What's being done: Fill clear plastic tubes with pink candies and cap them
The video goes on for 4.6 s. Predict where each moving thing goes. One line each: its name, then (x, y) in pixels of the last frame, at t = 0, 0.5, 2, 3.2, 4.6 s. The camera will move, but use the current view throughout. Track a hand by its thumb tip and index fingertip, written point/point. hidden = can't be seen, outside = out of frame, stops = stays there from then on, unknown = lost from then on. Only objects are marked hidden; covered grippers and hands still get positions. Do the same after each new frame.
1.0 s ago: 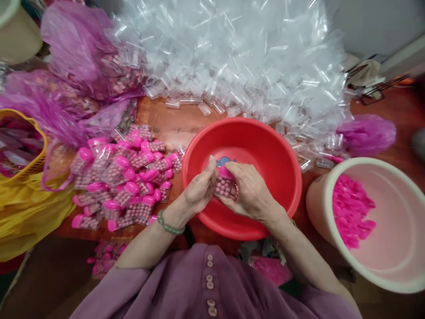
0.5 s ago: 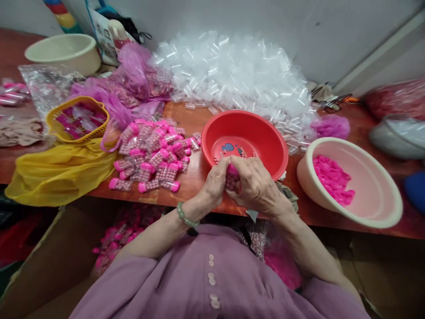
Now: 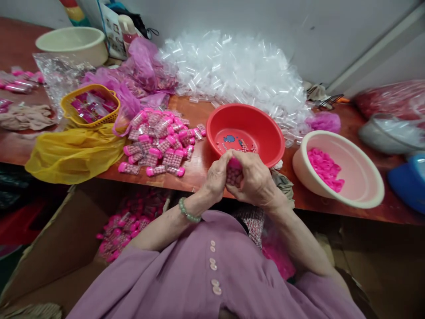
candy-filled tube with pink cap: (234, 173) (231, 174) (229, 188) (202, 109) (202, 109)
red plastic basin: (245, 137) (245, 137) (245, 137) (245, 137) (233, 154)
left hand: (229, 150)/(237, 159) (234, 168)/(240, 169) (225, 174)/(232, 162) (225, 132)/(226, 122) (209, 139)/(205, 124)
right hand: (227, 178)/(230, 151) (227, 188)/(235, 145) (232, 158)/(213, 165) (321, 157)/(322, 158) (277, 141)/(280, 132)

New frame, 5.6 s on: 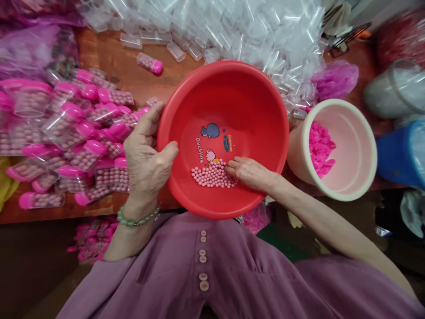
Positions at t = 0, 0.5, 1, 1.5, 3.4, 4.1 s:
red plastic basin: (223, 139) (229, 143) (224, 152) stops
clear plastic tube: (226, 168) (198, 178) (207, 160) (224, 155) (210, 136) (200, 146)
pink cap: hidden hidden hidden hidden (360, 145) (247, 144)
left hand: (183, 139)/(166, 103) (180, 144)/(171, 109) (185, 146)/(175, 113) (223, 163)/(228, 152) (222, 148)/(218, 136) (216, 154)/(210, 144)
right hand: (232, 172)/(230, 176) (201, 186)/(189, 180) (208, 173)/(199, 158) (223, 171)/(215, 144) (349, 153)/(345, 158) (244, 158)/(236, 153)

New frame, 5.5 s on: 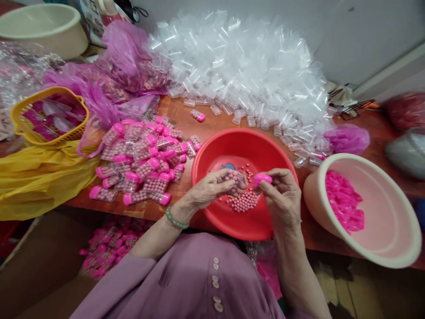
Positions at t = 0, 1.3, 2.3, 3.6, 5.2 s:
clear plastic tube: (235, 181) (231, 182) (230, 174) (232, 180) hidden
pink cap: (262, 180) (253, 179) (260, 166) (235, 167) hidden
left hand: (242, 183)/(241, 180) (240, 192)/(241, 184) (234, 176)/(243, 172) (239, 173)/(239, 180) (218, 178)/(220, 159)
right hand: (257, 181)/(263, 175) (249, 180)/(251, 174) (257, 167)/(261, 160) (226, 181)/(234, 160) (251, 182)/(250, 183)

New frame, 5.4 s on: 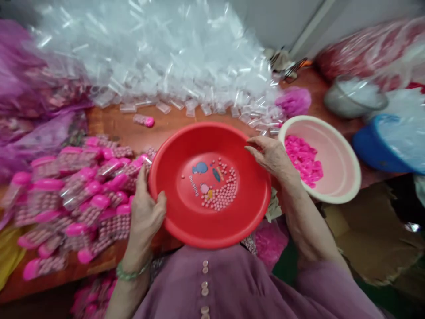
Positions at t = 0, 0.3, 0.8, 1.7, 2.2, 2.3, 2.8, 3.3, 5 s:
red plastic basin: (210, 184) (177, 204) (187, 190) (201, 183) (200, 179) (200, 176) (209, 172) (209, 186) (209, 186)
clear plastic tube: hidden (240, 142) (243, 139) (227, 175) (214, 206) (209, 213) (193, 217) (201, 205) (190, 193)
left hand: (167, 189)/(146, 163) (136, 199)/(111, 178) (143, 189)/(126, 167) (160, 200)/(144, 170) (159, 207)/(148, 171) (158, 206)/(148, 172) (159, 178)/(150, 163) (203, 213)/(212, 196) (197, 209)/(203, 181)
right hand: (247, 147)/(244, 144) (258, 139)/(252, 137) (237, 141)/(239, 137) (222, 178)/(226, 174) (208, 205)/(216, 208) (202, 210)/(210, 212) (183, 208)/(193, 210) (191, 195)/(197, 202) (295, 173)/(300, 182)

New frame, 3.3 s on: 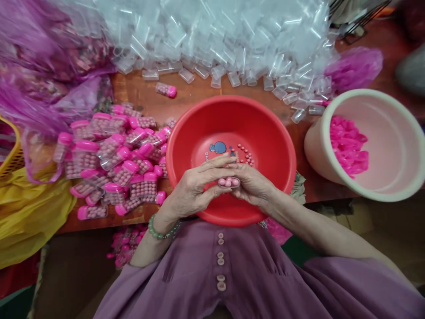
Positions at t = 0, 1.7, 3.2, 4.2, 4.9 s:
clear plastic tube: (228, 181) (221, 165) (214, 173) stops
pink cap: hidden hidden (233, 178) (240, 159) (224, 157)
left hand: (229, 189)/(242, 173) (226, 184)/(233, 156) (236, 182)/(230, 171) (227, 185)/(226, 171) (226, 181)/(227, 173)
right hand: (217, 170)/(221, 179) (332, 162)/(337, 173) (231, 176)/(235, 173) (237, 167)/(241, 153) (228, 162)/(216, 155)

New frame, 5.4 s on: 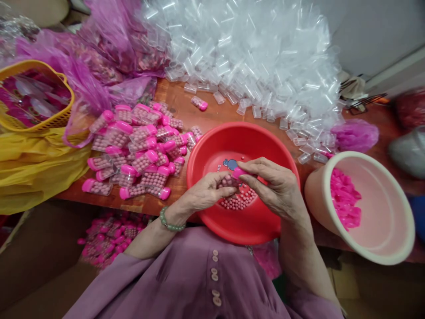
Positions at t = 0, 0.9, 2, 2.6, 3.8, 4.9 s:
clear plastic tube: (229, 182) (228, 179) (231, 176) (224, 170) (218, 163) (221, 168)
pink cap: (239, 173) (237, 167) (256, 172) (255, 166) (243, 180) hidden
left hand: (246, 191)/(237, 191) (240, 188)/(241, 182) (235, 183)/(246, 173) (224, 164)/(235, 163) (212, 146)/(234, 157) (222, 161)/(234, 160)
right hand: (245, 176)/(236, 167) (240, 171)/(232, 163) (256, 176)/(256, 162) (255, 170)/(255, 157) (227, 200)/(225, 203) (230, 163)/(228, 162)

